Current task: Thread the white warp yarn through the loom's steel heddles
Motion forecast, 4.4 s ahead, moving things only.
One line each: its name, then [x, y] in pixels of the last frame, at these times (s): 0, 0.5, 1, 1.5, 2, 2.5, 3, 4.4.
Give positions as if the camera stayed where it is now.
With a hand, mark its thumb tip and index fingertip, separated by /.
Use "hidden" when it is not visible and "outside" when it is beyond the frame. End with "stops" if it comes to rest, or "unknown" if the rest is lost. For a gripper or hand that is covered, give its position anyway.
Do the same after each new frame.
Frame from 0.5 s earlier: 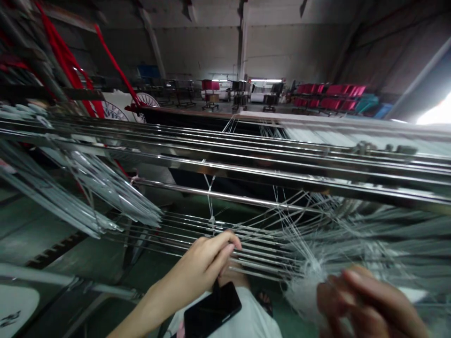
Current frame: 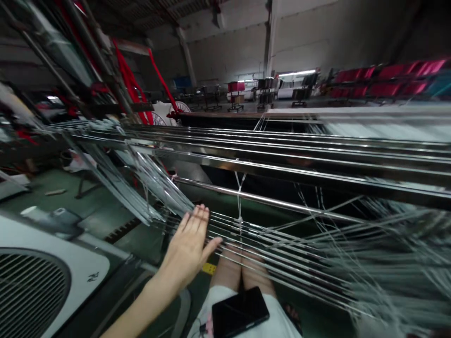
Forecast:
white warp yarn bundle: [348, 308] [327, 296] [388, 312] [389, 296] [389, 279] [395, 286] [398, 303] [413, 316]
small bunch of steel heddles: [303, 223] [225, 194] [223, 200] [282, 211] [294, 209] [294, 208] [282, 219] [292, 221]
left hand: [219, 237]/[210, 210] [273, 293]/[269, 244] [209, 194]/[197, 181] [271, 220]/[271, 197] [275, 221]/[280, 228] [282, 231]/[291, 235] [260, 219]/[264, 222] [284, 246]/[291, 249]

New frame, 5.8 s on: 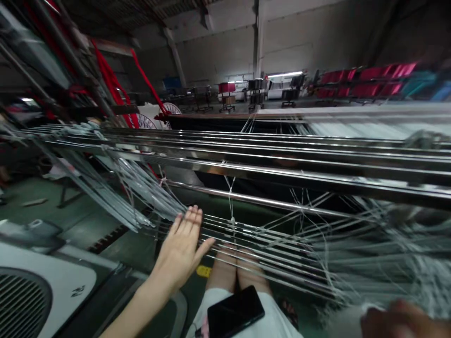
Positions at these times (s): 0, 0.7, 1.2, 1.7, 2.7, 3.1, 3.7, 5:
white warp yarn bundle: hidden [365, 305] [370, 290] [365, 282] [372, 291] [381, 297] [378, 289] [416, 319]
small bunch of steel heddles: [289, 218] [214, 197] [265, 217] [273, 216] [278, 217] [275, 216] [275, 220] [284, 220]
left hand: [210, 238]/[203, 210] [220, 233]/[216, 198] [226, 203]/[225, 193] [261, 235]/[266, 245] [263, 212]/[266, 217] [241, 216]/[244, 200] [292, 253]/[289, 271] [232, 210]/[231, 194]

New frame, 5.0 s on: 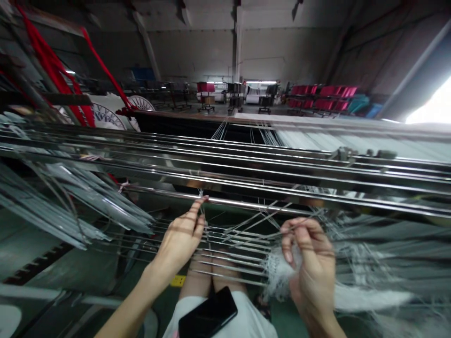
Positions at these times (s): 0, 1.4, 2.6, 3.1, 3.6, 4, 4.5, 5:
white warp yarn bundle: [342, 296] [345, 299] hidden [287, 281] [301, 275] [312, 271] [314, 265] [320, 278]
small bunch of steel heddles: [254, 221] [260, 221] [258, 219] [258, 219] [251, 213] [243, 216] stops
left hand: [203, 214]/[204, 197] [266, 281]/[269, 289] [170, 248]/[161, 218] [182, 269]/[174, 227] [238, 228]/[239, 202] [223, 217]/[229, 215] [239, 247]/[247, 250] [219, 221]/[222, 219]
right hand: [291, 225]/[289, 226] [274, 237]/[269, 236] unknown

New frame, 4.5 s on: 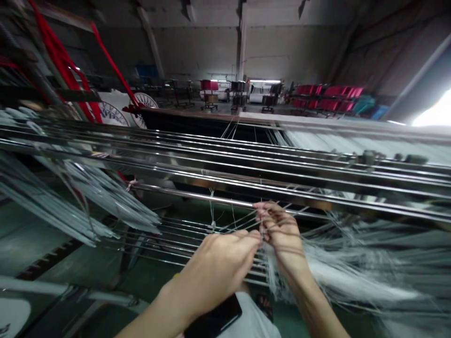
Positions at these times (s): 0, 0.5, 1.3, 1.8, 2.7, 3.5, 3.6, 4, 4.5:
white warp yarn bundle: [331, 274] [338, 288] [339, 285] [343, 292] [347, 289] [352, 293] [353, 296] [364, 304] [365, 304]
small bunch of steel heddles: [250, 220] [252, 219] [251, 224] [258, 225] [258, 221] [260, 223] [262, 224] [269, 225] [265, 225]
left hand: [252, 252]/[259, 255] [228, 224]/[231, 222] [273, 277]/[270, 292] [259, 280]/[256, 294] [286, 290]/[280, 306] [289, 293]/[286, 308] [274, 276]/[272, 288] [209, 211]/[207, 197] [222, 215]/[225, 209]
right hand: [260, 214]/[261, 216] [281, 220]/[279, 215] [262, 222]/[263, 214] [274, 224]/[273, 222] [271, 224]/[269, 223] [275, 221]/[273, 217] [284, 227]/[283, 221] [298, 234]/[294, 229] [283, 228]/[280, 228]

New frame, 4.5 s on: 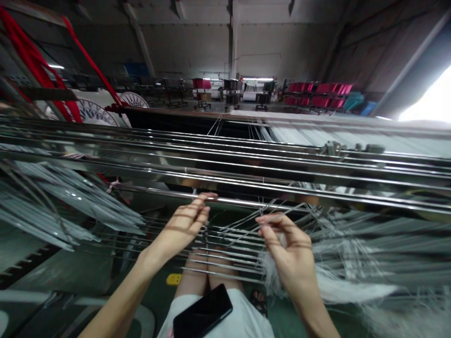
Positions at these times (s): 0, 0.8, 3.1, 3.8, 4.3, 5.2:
white warp yarn bundle: [331, 287] [331, 292] hidden [302, 266] [310, 266] [326, 291]
small bunch of steel heddles: [250, 220] [254, 219] [251, 207] [244, 216] [251, 210] [250, 217]
left hand: [205, 211]/[209, 206] [205, 204]/[206, 196] [228, 225]/[236, 198] [225, 238]/[235, 239] [246, 240]/[254, 246] unknown
right hand: [261, 221]/[258, 221] [264, 231]/[258, 225] unknown

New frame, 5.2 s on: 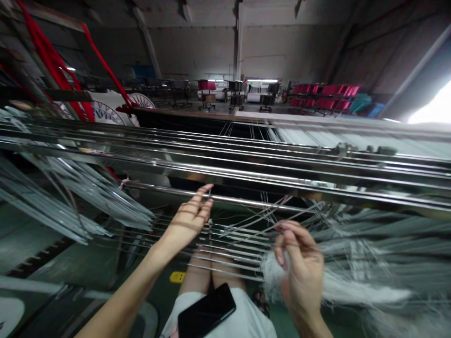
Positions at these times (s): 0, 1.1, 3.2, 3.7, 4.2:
white warp yarn bundle: [335, 291] [336, 296] hidden [301, 279] [299, 263]
small bunch of steel heddles: [257, 218] [262, 221] [262, 221] [193, 201] [264, 209]
right hand: [282, 230]/[279, 227] [270, 233]/[267, 225] unknown

